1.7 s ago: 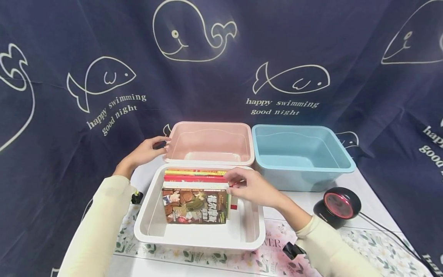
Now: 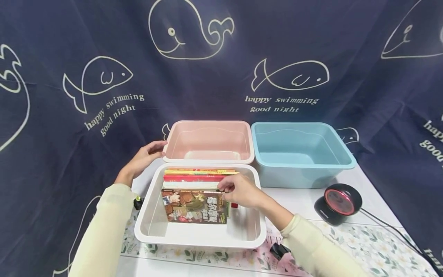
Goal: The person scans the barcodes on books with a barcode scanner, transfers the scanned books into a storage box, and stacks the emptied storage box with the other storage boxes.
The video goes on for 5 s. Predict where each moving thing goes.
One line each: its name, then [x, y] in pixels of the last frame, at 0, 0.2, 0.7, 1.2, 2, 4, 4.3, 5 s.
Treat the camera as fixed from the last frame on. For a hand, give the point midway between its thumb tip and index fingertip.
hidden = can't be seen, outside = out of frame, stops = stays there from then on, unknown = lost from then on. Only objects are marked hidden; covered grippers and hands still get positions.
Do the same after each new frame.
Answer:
brown illustrated book: [195, 207] [195, 207] [195, 209] [197, 211] [202, 190] [346, 245] [340, 228] [326, 183]
right hand: [225, 194] [225, 195] [219, 201] [220, 198] [233, 180] [394, 258] unknown

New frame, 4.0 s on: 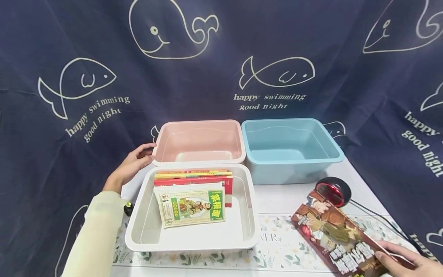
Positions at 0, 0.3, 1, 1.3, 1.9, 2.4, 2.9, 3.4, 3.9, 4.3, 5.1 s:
brown illustrated book: [337, 238] [331, 221] [316, 178] [294, 151] [228, 128] [200, 140] [192, 152] [187, 158] stops

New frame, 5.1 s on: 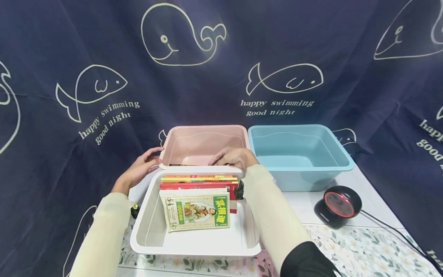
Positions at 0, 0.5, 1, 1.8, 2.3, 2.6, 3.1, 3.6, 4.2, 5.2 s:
cream book with green and yellow title: [197, 212] [197, 212] [197, 212] [197, 212] [197, 212] [196, 212] [192, 224] [192, 228] [192, 228] [194, 215]
right hand: [216, 166] [216, 166] [215, 153] [230, 186] [228, 195] [227, 197] [220, 203] [213, 213] [211, 214] [215, 200]

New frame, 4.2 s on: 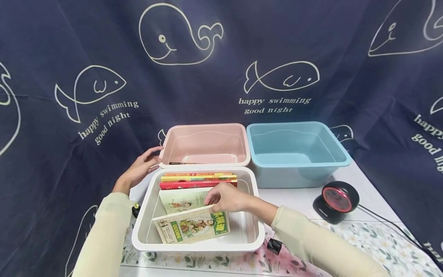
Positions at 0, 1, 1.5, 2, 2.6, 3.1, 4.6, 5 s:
cream book with green and yellow title: [192, 225] [195, 213] [200, 195] [215, 170] [262, 155] [306, 171] [343, 243] [335, 201]
right hand: [212, 211] [215, 197] [226, 182] [247, 160] [300, 151] [348, 171] [384, 247] [376, 203]

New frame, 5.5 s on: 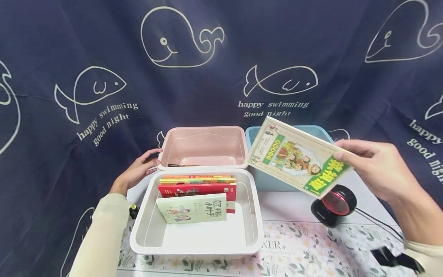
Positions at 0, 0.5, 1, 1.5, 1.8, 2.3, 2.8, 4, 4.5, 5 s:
cream book with green and yellow title: [299, 158] [254, 132] [217, 128] [198, 145] [194, 151] [193, 157] [192, 159] [198, 159] [206, 153] [206, 153]
right hand: [334, 153] [283, 122] [240, 117] [220, 136] [216, 144] [215, 156] [212, 161] [213, 159] [217, 151] [219, 148]

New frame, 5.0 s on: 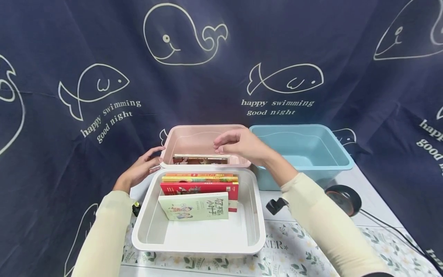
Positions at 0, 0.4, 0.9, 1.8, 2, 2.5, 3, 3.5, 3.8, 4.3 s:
pale green book: [195, 206] [195, 206] [195, 206] [194, 207] [194, 207] [194, 207] [196, 214] [194, 201] [199, 188] [223, 162]
right hand: [221, 148] [227, 168] [229, 189] [218, 195] [216, 198] [213, 201] [215, 201] [219, 188] [225, 174] [255, 150]

